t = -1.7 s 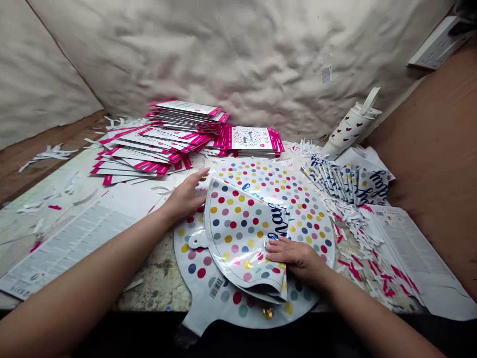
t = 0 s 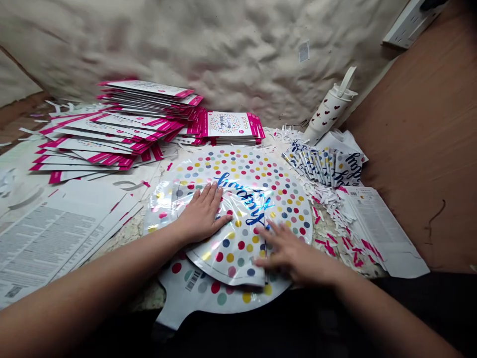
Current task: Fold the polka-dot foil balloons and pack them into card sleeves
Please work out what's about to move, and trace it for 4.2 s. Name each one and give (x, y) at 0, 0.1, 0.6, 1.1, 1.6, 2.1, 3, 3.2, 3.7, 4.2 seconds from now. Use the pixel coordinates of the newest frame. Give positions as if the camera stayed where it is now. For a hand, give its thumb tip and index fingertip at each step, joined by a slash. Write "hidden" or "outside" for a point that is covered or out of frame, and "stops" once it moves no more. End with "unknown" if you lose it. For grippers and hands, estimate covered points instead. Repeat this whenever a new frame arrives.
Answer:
polka-dot foil balloon: (230, 232) (230, 231) (227, 229) (220, 214) (218, 223) (214, 211) (221, 220) (240, 249) (237, 222) (216, 215)
left hand: (232, 214)/(223, 188) (239, 212)/(234, 188) (248, 219)/(255, 198) (209, 215)/(210, 179) (199, 263)/(207, 259) (225, 259)/(224, 227) (208, 239)/(216, 218) (216, 255)/(236, 237) (211, 240)/(212, 245) (213, 223)/(201, 229)
right hand: (283, 255)/(254, 249) (286, 271)/(265, 252) (273, 249)/(255, 249) (252, 200)/(252, 209) (261, 209)/(267, 221) (254, 195)/(259, 196) (248, 255)/(237, 238) (265, 242)/(276, 211) (248, 234)/(243, 230) (211, 216)/(207, 200)

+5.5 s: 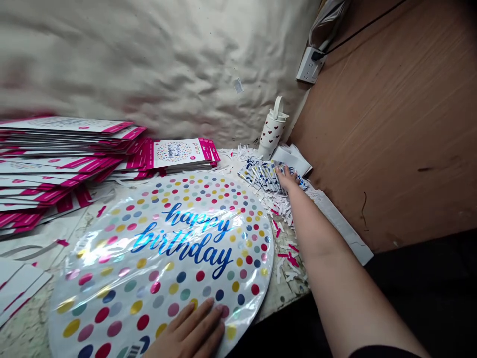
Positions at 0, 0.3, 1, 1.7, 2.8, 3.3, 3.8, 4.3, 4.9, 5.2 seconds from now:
polka-dot foil balloon: (292, 179) (304, 182) stops
polka-dot foil balloon: (171, 254) (171, 254) (174, 272) (180, 262) (171, 232) (164, 230) (123, 236) (127, 224) (138, 267) (161, 268)
right hand: (278, 166)/(289, 164) (250, 232)/(243, 223) (244, 293)/(233, 293) (268, 245)/(259, 243) (255, 241)/(259, 222) (229, 206)/(240, 182) (117, 290)/(98, 259) (131, 249)/(123, 248) (201, 277)/(180, 280) unknown

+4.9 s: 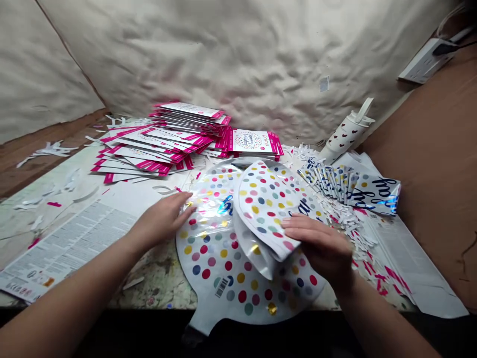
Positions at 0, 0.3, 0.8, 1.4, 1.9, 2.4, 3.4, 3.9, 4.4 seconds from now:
polka-dot foil balloon: (270, 214) (267, 223) (265, 233) (259, 230) (259, 234) (256, 215) (262, 232) (258, 239) (244, 219)
left hand: (198, 208)/(194, 195) (225, 215)/(225, 197) (217, 191)/(217, 176) (220, 181)/(220, 182) (280, 236)/(286, 215) (255, 240)/(261, 218) (238, 239)/(254, 225) (235, 254)/(245, 253) (236, 224)/(233, 229)

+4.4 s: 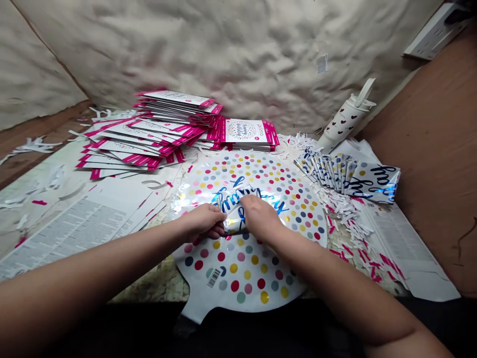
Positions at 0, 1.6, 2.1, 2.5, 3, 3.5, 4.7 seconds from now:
polka-dot foil balloon: (236, 213) (242, 204) (354, 172) (374, 178) (372, 183) stops
polka-dot foil balloon: (252, 239) (252, 239) (252, 239) (252, 239) (251, 221) (250, 228) (247, 220)
left hand: (229, 218)/(225, 223) (243, 216)/(232, 202) unknown
right hand: (247, 208)/(241, 203) (260, 218)/(247, 198) (351, 166)/(356, 162) (353, 168)/(366, 160) (291, 287)/(277, 285) (248, 282)/(249, 268) (320, 241)/(307, 229)

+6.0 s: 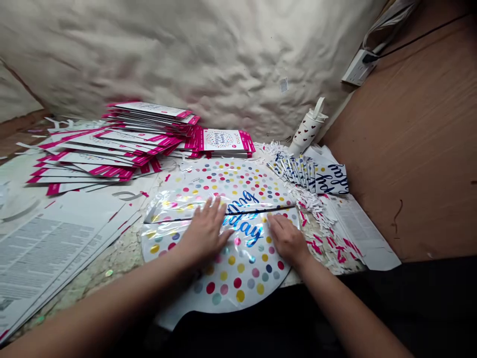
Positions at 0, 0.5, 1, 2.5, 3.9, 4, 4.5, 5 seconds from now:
polka-dot foil balloon: (222, 194) (216, 193) (198, 190) (205, 248) (206, 224) (207, 224) (221, 232) (228, 261)
left hand: (230, 231)/(223, 208) (248, 238)/(237, 210) (211, 250)/(212, 246) (222, 225)/(233, 211) (213, 270)/(209, 235) (211, 270)/(208, 235) (200, 250)/(212, 229) (203, 270)/(222, 256)
right hand: (275, 225)/(274, 210) (262, 185)/(268, 165) (183, 229)/(169, 201) (245, 263)/(233, 260) (228, 229)/(225, 214) (225, 243)/(214, 230) (245, 257)/(244, 236) (248, 260)/(230, 261)

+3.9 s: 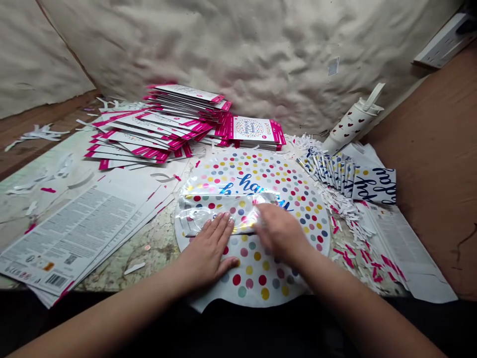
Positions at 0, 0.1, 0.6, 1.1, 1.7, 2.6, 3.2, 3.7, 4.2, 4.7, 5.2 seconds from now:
polka-dot foil balloon: (230, 212) (230, 213) (246, 224) (252, 251) (237, 212) (231, 216) (258, 256) (281, 226) (287, 222) (288, 211) (274, 218)
white printed card sleeve: (78, 229) (78, 229) (78, 229) (78, 229) (78, 229) (78, 229) (78, 229) (89, 216) (95, 219) (226, 256) (231, 262)
left hand: (238, 261)/(235, 225) (236, 260)/(233, 225) (227, 239)/(238, 220) (229, 259)/(248, 249) (230, 219)/(224, 227) (225, 231)/(220, 201) (237, 261)/(242, 248) (124, 232)/(104, 210) (116, 222)/(122, 213) (251, 235)/(249, 236) (253, 228)/(251, 228)
right hand: (257, 223)/(253, 207) (251, 236)/(241, 221) (275, 256)/(279, 236) (274, 257)/(256, 255) (246, 207)/(240, 199) unknown

